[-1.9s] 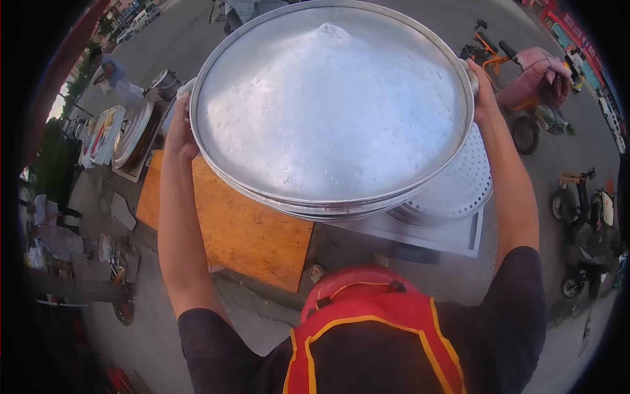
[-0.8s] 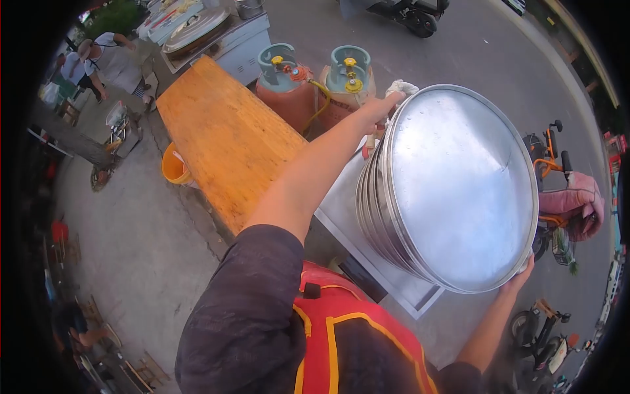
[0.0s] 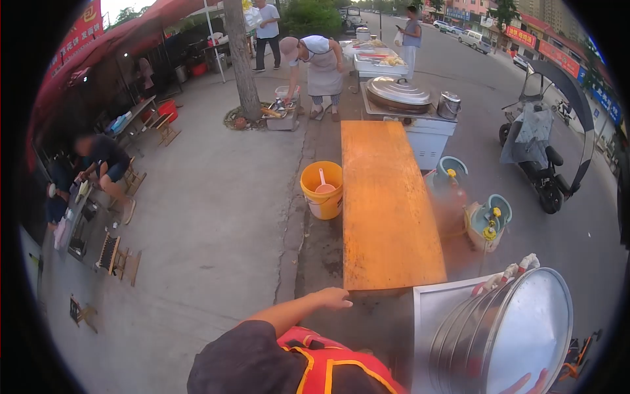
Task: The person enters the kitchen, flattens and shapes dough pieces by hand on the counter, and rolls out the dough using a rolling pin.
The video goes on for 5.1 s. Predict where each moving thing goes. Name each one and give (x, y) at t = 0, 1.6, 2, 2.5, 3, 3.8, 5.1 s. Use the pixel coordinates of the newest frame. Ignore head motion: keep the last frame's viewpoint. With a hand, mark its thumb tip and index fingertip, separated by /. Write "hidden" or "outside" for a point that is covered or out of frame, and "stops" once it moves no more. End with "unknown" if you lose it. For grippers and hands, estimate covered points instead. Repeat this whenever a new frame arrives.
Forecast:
left hand: (350, 305)/(345, 300) (167, 167)/(168, 172) (172, 128)/(173, 132) (173, 102)/(174, 104) (177, 97)/(177, 100) (201, 69)/(202, 71) (283, 59)/(282, 61)
right hand: (534, 371)/(550, 371) (246, 137)/(250, 138) (222, 95)/(224, 97) (216, 82)/(218, 84) (213, 69)/(214, 70) (222, 63)/(222, 64) (311, 51)/(314, 52)

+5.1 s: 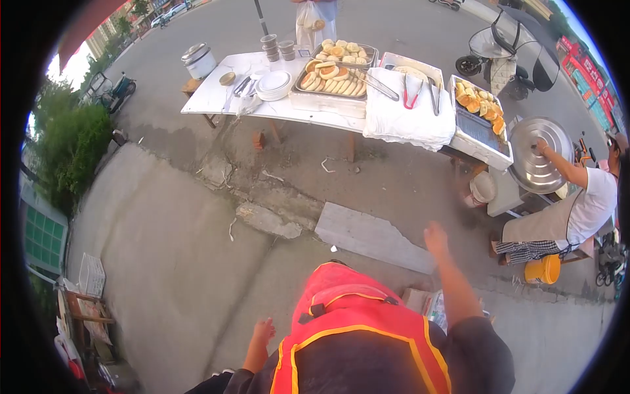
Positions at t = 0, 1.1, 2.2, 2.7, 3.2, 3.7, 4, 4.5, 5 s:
metal tongs: (382, 87) hidden outside outside hidden hidden hidden hidden hidden
left hand: (269, 317)/(272, 321) (398, 315)/(401, 318) outside outside unknown
right hand: (427, 232)/(431, 224) (332, 95)/(336, 88) outside outside unknown

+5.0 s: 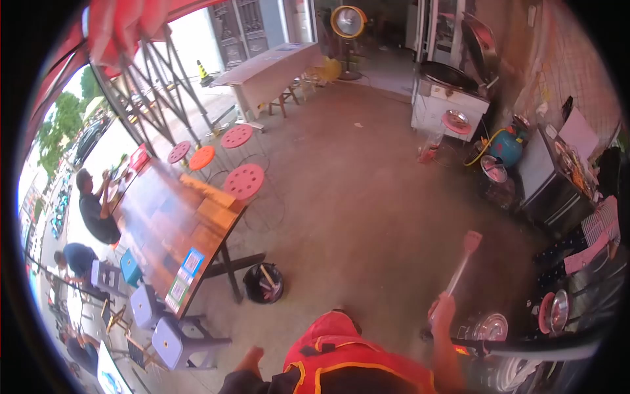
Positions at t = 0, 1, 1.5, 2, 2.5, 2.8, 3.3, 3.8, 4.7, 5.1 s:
metal tongs: (458, 273) (458, 122) (456, 111) (459, 120) hidden hidden hidden hidden hidden hidden
shallow steel bowl: (456, 119) (456, 119) (456, 119) (457, 122) (450, 105) hidden hidden hidden hidden hidden
left hand: (265, 351)/(264, 348) (360, 158)/(360, 160) (366, 84)/(364, 88) (370, 79)/(367, 83) (373, 71)/(372, 74) (370, 59)/(369, 61) (385, 40)/(383, 42) (380, 38)/(379, 40) (372, 30)/(372, 31) (363, 25)/(363, 27)
right hand: (443, 293)/(440, 297) (451, 125)/(456, 130) (449, 110)/(453, 115) (452, 119)/(455, 122) (436, 105)/(443, 107) (410, 85)/(415, 90) (403, 62)/(404, 59) (386, 27)/(384, 31) (377, 24)/(376, 25) (378, 26)/(377, 27)

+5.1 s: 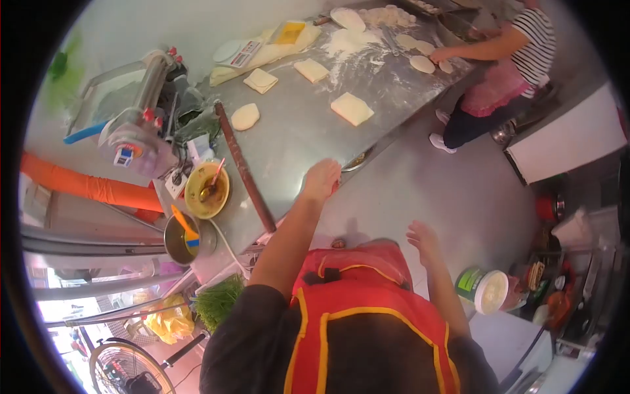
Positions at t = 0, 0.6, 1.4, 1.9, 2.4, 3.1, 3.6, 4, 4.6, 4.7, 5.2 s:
folded dough piece: (351, 108) (350, 108) (349, 77) (346, 84) (342, 93) (350, 107) (348, 104) (347, 102) (348, 97) (350, 98) (348, 92)
left hand: (327, 159)/(331, 160) (349, 105)/(342, 108) (352, 77)/(345, 73) (350, 99)/(335, 91) (357, 104)/(341, 93) (340, 93)/(335, 95) (354, 99)/(347, 88) (337, 118)/(332, 120) (333, 96)/(328, 100) (335, 93)/(331, 97) (356, 109)/(348, 96)
right hand: (415, 226)/(412, 223) (355, 106)/(355, 103) (360, 74)/(358, 68) (340, 104)/(331, 90) (350, 114)/(339, 98) (341, 97)/(340, 94) (339, 88)/(334, 86) (339, 99)/(333, 96) (344, 87)/(347, 85) (341, 90)/(341, 89) (359, 101)/(351, 88)

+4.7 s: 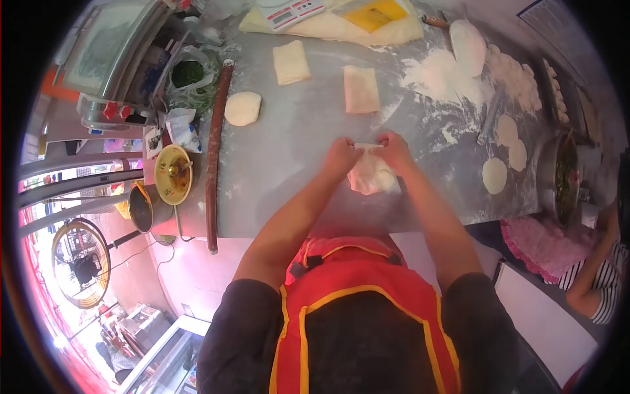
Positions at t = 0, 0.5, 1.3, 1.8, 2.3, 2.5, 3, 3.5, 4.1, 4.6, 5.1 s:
folded dough piece: (372, 170) (369, 171) (362, 159) (355, 155) (356, 157) (353, 160) (364, 174) (371, 176) (372, 173) (241, 153) (241, 153)
folded dough piece: (361, 90) (361, 90) (361, 90) (361, 90) (361, 90) (361, 90) (361, 90) (361, 90) (361, 90) (360, 90) (376, 109)
left hand: (360, 150)/(355, 147) (364, 194)/(368, 171) (367, 167)/(369, 144) (375, 162)/(371, 134) (355, 159)/(345, 133) (340, 167)/(331, 151) (362, 167)/(355, 157) (356, 172)/(349, 155) (389, 193)/(391, 167) (301, 146)/(288, 123) (337, 136)/(330, 122)
right hand: (371, 150)/(376, 144) (372, 192)/(376, 170) (412, 174)/(392, 174) (406, 137)/(386, 150) (378, 126)/(384, 124) (362, 155)/(366, 140) (368, 159)/(371, 150) (377, 150)/(379, 145) (401, 182)/(397, 180) (364, 87)/(370, 91) (381, 107)/(384, 103)

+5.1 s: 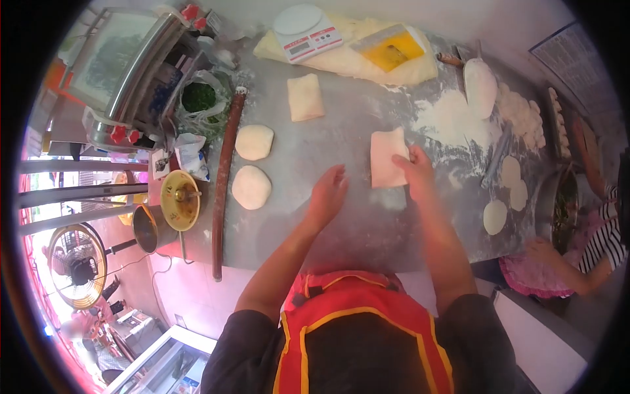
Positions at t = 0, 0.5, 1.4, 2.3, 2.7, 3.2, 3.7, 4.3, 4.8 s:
folded dough piece: (389, 158) (392, 173) (396, 195) (379, 210) (371, 194) (378, 205) (376, 205) (373, 188) (366, 176)
left hand: (348, 182)/(343, 166) (394, 188)/(395, 168) (396, 167)/(390, 169) (349, 205)/(355, 198) (335, 196)/(328, 184) (367, 197)/(366, 183) (363, 207)/(364, 192) (366, 207)/(373, 189) (380, 184)/(377, 159)
right hand: (394, 157)/(397, 151) (379, 189)/(385, 170) (405, 160)/(403, 162) (375, 188)/(372, 178) (381, 213)/(388, 212) (389, 200)/(390, 184) (389, 219)/(391, 203) (413, 196)/(398, 195) (398, 171)/(378, 179)

